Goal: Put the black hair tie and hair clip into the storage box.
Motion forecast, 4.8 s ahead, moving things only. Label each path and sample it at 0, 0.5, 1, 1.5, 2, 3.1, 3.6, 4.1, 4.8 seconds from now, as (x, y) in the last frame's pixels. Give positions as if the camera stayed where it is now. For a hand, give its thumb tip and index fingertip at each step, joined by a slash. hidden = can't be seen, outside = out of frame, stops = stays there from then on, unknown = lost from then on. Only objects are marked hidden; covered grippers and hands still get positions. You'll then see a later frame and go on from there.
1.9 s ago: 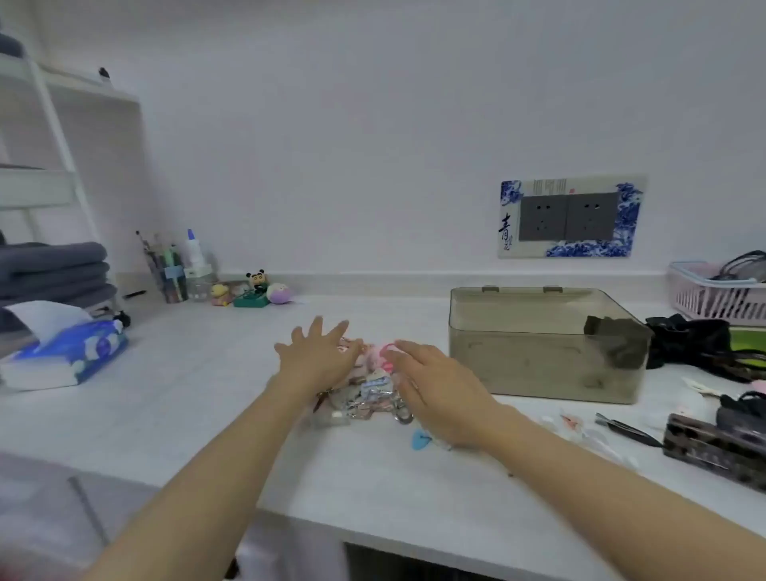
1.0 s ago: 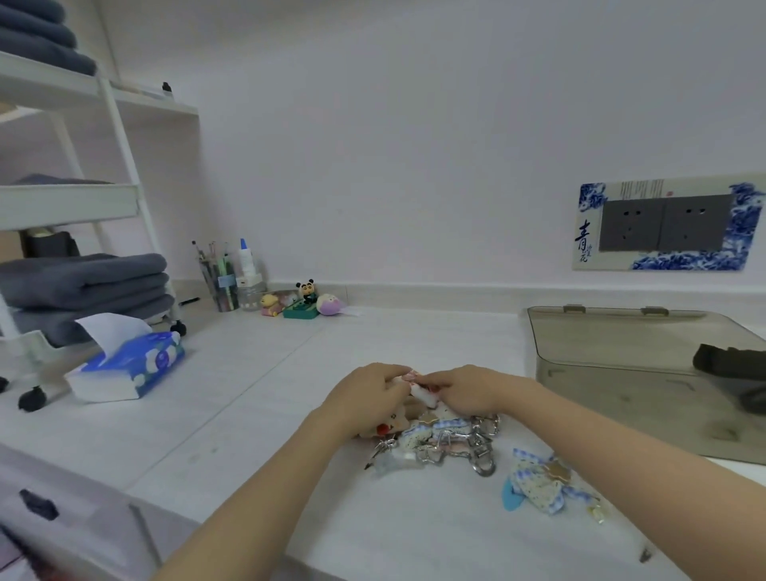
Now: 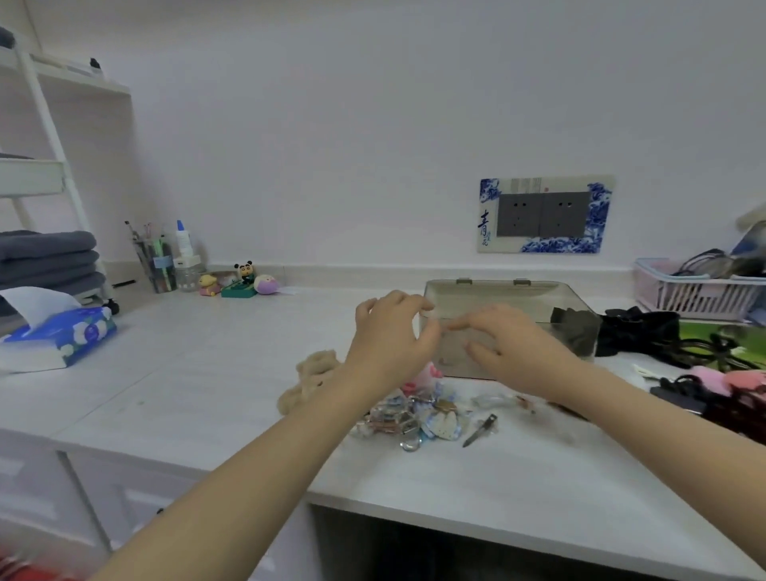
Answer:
black fabric bow hair tie: (616, 331) (616, 331) (624, 346) (630, 366) (679, 293) (536, 328) (529, 325) stops
brown openwork claw clip: (709, 352) (709, 352) (709, 352) (749, 392) (757, 377) (604, 288) (599, 285) (499, 280) (467, 310)
left hand: (434, 311)/(436, 301) (641, 301)/(635, 296) (648, 318)/(638, 321) (693, 349)/(661, 339) (701, 279)/(684, 247) (549, 320)/(546, 295) (547, 298)/(547, 282) (484, 283)/(484, 279) (462, 308)/(459, 298)
right hand: (462, 334)/(441, 318) (662, 320)/(642, 304) (708, 320)/(685, 324) (746, 350)/(732, 363) (757, 346)/(757, 348) (597, 267)/(600, 255) (590, 267)/(591, 254) (489, 270)/(490, 250) (475, 305)/(475, 289)

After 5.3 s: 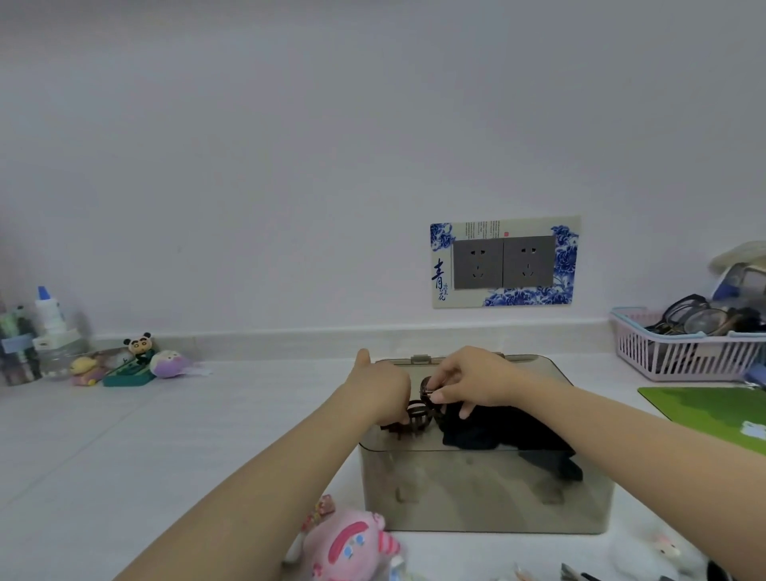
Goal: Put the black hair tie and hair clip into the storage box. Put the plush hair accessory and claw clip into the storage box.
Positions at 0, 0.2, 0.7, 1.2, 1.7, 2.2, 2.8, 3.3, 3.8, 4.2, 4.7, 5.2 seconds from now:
beige plush bear hair accessory: (243, 573) (243, 573) (243, 573) (243, 573) (225, 579) (228, 536) (474, 532) (530, 569) (506, 405) (503, 410) (526, 471) (523, 475)
gray checkered rectangular claw clip: outside outside outside outside outside outside outside outside (698, 513) (579, 357) (568, 369) (547, 388)
left hand: (410, 411)/(388, 414) (410, 402)/(392, 407) (415, 374)/(409, 381) (365, 428)/(370, 437) outside/(248, 513) outside/(242, 498) outside/(502, 476) outside/(553, 505) (550, 432)/(508, 321) (533, 437)/(512, 386) (552, 434)/(542, 429) (510, 364)/(509, 342)
right hand: (429, 398)/(427, 391) (425, 395)/(422, 387) (424, 378)/(421, 370) (385, 420)/(378, 422) (316, 577)/(306, 566) outside/(318, 565) outside/(599, 513) outside/(632, 543) (639, 440)/(613, 394) (551, 302)/(544, 278) (535, 311)/(530, 295) (504, 332)/(497, 311)

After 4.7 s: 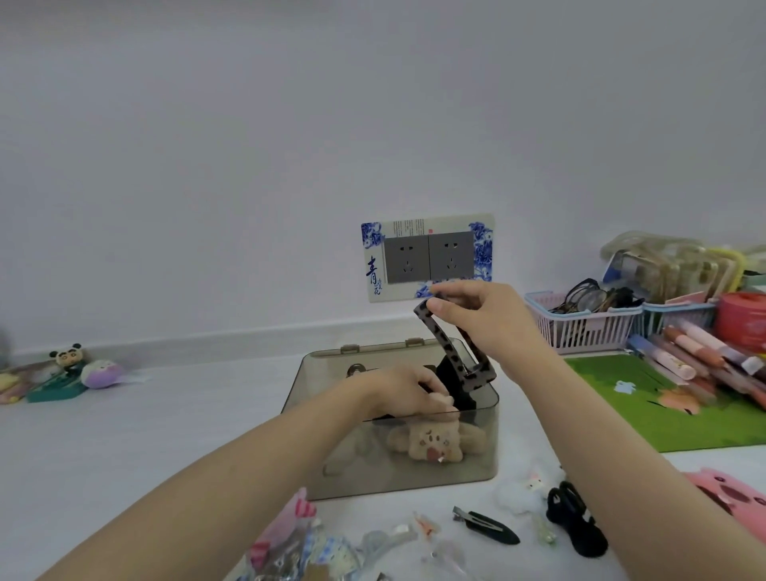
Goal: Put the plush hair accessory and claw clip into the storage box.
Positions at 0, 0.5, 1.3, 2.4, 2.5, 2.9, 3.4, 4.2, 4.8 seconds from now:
gray checkered rectangular claw clip: (456, 344) (440, 361) (349, 382) (353, 404) (353, 404) (352, 413) (350, 424) stops
dark red large claw clip: outside outside outside outside outside outside outside outside (765, 523)
left hand: (455, 402)/(451, 399) (409, 343)/(414, 325) (326, 379)/(318, 373) (347, 402)/(341, 397) (347, 401)/(341, 395) (420, 400)/(424, 402) (633, 556)/(620, 490) (624, 543)/(639, 493) (620, 418)/(618, 351)
right hand: (429, 297)/(428, 283) (404, 316)/(402, 299) (354, 371)/(354, 357) (354, 406)/(377, 391) (360, 402)/(374, 389) (443, 386)/(440, 369) (647, 515)/(619, 490) (666, 547)/(635, 515) (660, 402)/(622, 399)

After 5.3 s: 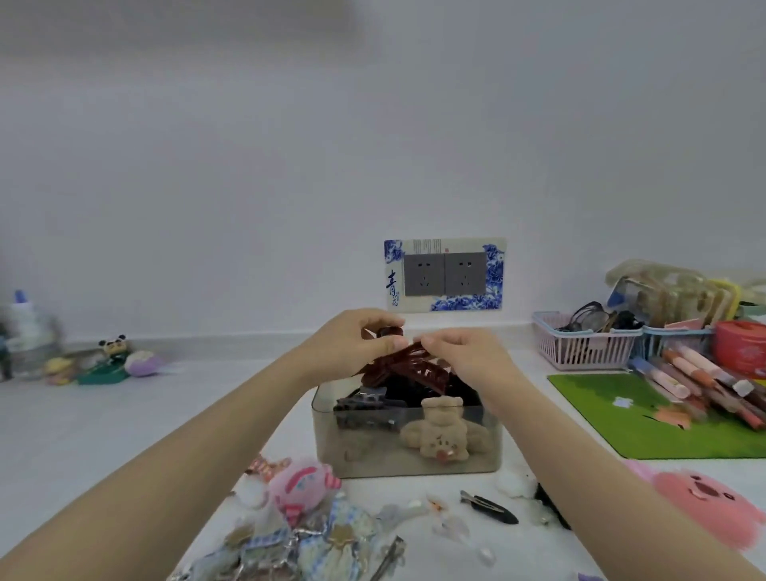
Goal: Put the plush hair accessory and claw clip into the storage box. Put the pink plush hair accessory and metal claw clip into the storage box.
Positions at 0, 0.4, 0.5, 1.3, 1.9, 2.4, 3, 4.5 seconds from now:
dark red large claw clip: (407, 364) (375, 415) (371, 419) (371, 429) stops
pink round plush hair accessory: (302, 485) (302, 485) (302, 485) (302, 485) (302, 485) (302, 485) (302, 485) (281, 446)
left hand: (408, 336)/(410, 323) (385, 398)/(380, 387) (381, 403)/(376, 393) (380, 408)/(376, 390) (379, 404)/(377, 389) (379, 401)/(381, 389) (359, 374)/(365, 378) (303, 447)/(291, 419)
right hand: (422, 334)/(410, 336) (397, 388)/(390, 396) (398, 390)/(389, 401) (384, 375)/(389, 418) (384, 366)/(389, 399) (384, 370)/(390, 404) (375, 347)/(375, 377) (292, 569)/(265, 518)

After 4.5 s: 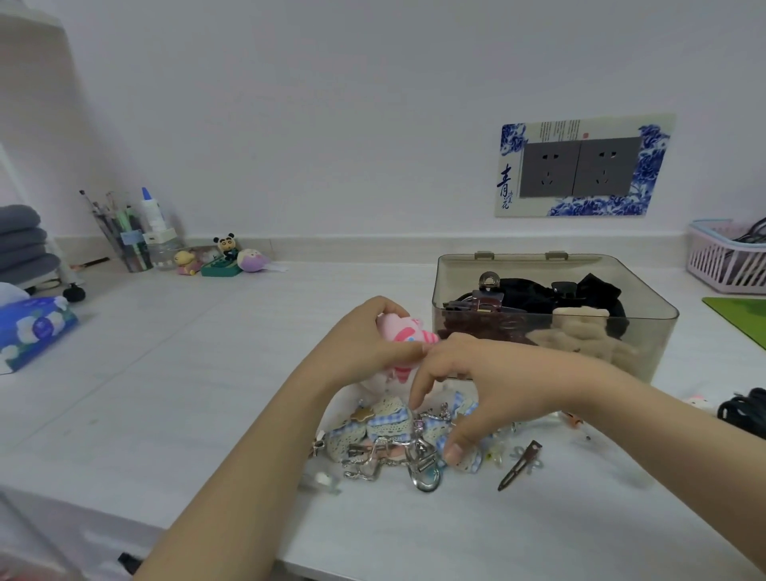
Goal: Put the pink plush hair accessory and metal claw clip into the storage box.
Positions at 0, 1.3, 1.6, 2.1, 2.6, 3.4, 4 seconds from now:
pink round plush hair accessory: (407, 341) (419, 265) (426, 270) (431, 270) (432, 272) (442, 273) (584, 245)
silver metal claw clip: (409, 455) (499, 270) (506, 288) (491, 331) (487, 338) (489, 348) (489, 348)
left hand: (429, 345)/(412, 317) (444, 248)/(434, 249) (446, 250)/(436, 265) (454, 252)/(444, 257) (452, 252)/(442, 258) (464, 253)/(451, 255) (578, 232)/(587, 231)
right hand: (436, 456)/(401, 406) (510, 234)/(509, 242) (516, 260)/(517, 265) (489, 305)/(493, 309) (481, 315)/(492, 319) (491, 274)/(503, 283) (592, 243)/(587, 235)

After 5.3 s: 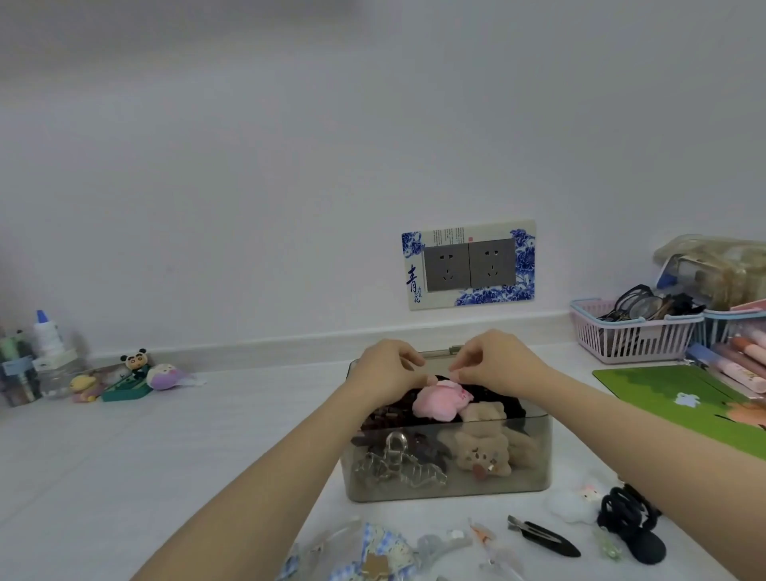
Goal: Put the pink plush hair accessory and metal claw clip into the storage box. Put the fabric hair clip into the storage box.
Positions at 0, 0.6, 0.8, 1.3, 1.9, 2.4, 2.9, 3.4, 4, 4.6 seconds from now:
white clip with red patterned bow: (283, 505) (283, 505) (283, 505) (275, 510) (260, 505) (220, 498) (206, 494) (235, 425) (397, 343) (420, 371)
blue gingham fabric bow clip: (378, 558) (378, 558) (378, 558) (385, 561) (389, 567) (296, 525) (296, 530) (349, 431) (470, 336) (459, 359)
blue gingham fabric bow clip: (267, 578) (267, 578) (267, 578) (267, 578) (267, 578) (267, 578) outside (313, 469) (447, 357) (447, 373)
left hand: (439, 377)/(425, 363) (330, 483)/(339, 468) (275, 499)/(294, 465) (284, 511)/(286, 493) (273, 497)/(275, 483) (241, 490)/(239, 472) (229, 493)/(226, 469) (265, 423)/(261, 410) (403, 348)/(399, 333) (419, 371)/(423, 359)
right hand: (451, 371)/(449, 372) (416, 505)/(407, 501) (364, 558)/(354, 536) (336, 580)/(324, 536) outside (247, 570)/(252, 524) outside/(245, 549) (306, 475)/(319, 462) (446, 357)/(464, 350) (449, 373)/(454, 359)

